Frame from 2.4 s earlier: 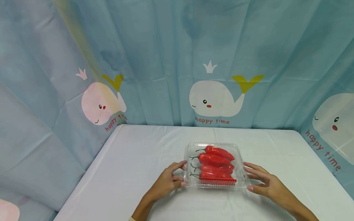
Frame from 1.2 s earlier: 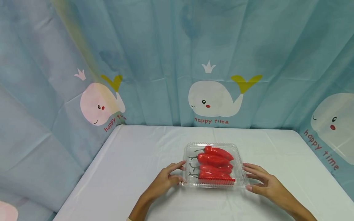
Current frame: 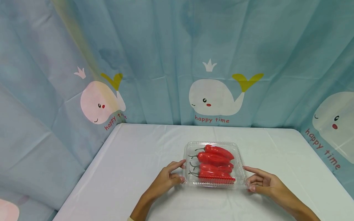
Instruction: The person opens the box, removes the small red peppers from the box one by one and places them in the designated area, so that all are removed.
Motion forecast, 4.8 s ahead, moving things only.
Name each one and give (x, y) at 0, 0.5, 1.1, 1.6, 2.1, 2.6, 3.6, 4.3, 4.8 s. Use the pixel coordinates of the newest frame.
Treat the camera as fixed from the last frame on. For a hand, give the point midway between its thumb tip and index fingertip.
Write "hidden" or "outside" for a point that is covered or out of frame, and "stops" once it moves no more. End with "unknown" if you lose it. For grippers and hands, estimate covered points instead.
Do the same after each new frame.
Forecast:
clear plastic hinged box lid: (214, 161) (214, 161) (214, 161) (214, 161) (214, 159) (215, 154) (214, 144) (215, 132) (212, 124)
right hand: (245, 178) (243, 178) (243, 178) (244, 177) (244, 175) (245, 168) (242, 154) (238, 146) (237, 141)

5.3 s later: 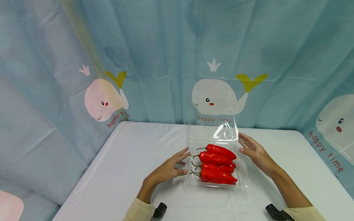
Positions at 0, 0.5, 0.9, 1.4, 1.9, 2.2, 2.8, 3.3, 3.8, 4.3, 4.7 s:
clear plastic hinged box lid: (213, 124) (212, 131) (211, 133) stops
right hand: (237, 142) (237, 143) (237, 144) (240, 147) (239, 148) (236, 150) (227, 159) (222, 166) (218, 171) (215, 173) (213, 174)

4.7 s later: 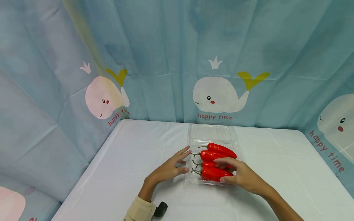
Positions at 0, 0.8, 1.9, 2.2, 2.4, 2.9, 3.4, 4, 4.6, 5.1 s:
red chili pepper: (217, 173) (218, 173) (224, 164) (227, 161) (230, 158) (236, 152) (242, 150) (249, 148) (252, 149) (252, 153)
right hand: (214, 173) (214, 174) (222, 164) (224, 159) (226, 156) (233, 149) (241, 144) (249, 143) (252, 145) (252, 149)

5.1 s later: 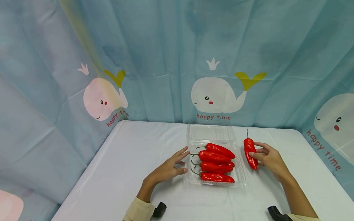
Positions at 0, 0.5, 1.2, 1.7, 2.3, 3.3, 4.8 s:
right hand: (251, 149) (250, 152) (250, 152) (253, 150) (248, 144) (234, 147) (219, 158)

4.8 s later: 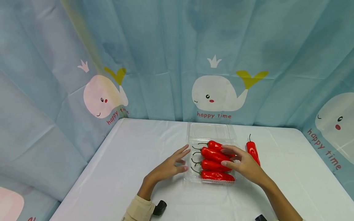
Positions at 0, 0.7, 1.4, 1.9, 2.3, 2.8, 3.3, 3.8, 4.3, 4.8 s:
red chili pepper: (216, 155) (217, 156) (217, 157) (222, 154) (227, 150) (239, 147) (251, 144) (260, 145) (264, 149) (266, 154)
right hand: (219, 157) (218, 158) (218, 161) (223, 157) (230, 151) (239, 146) (251, 143) (260, 145) (265, 148) (268, 152)

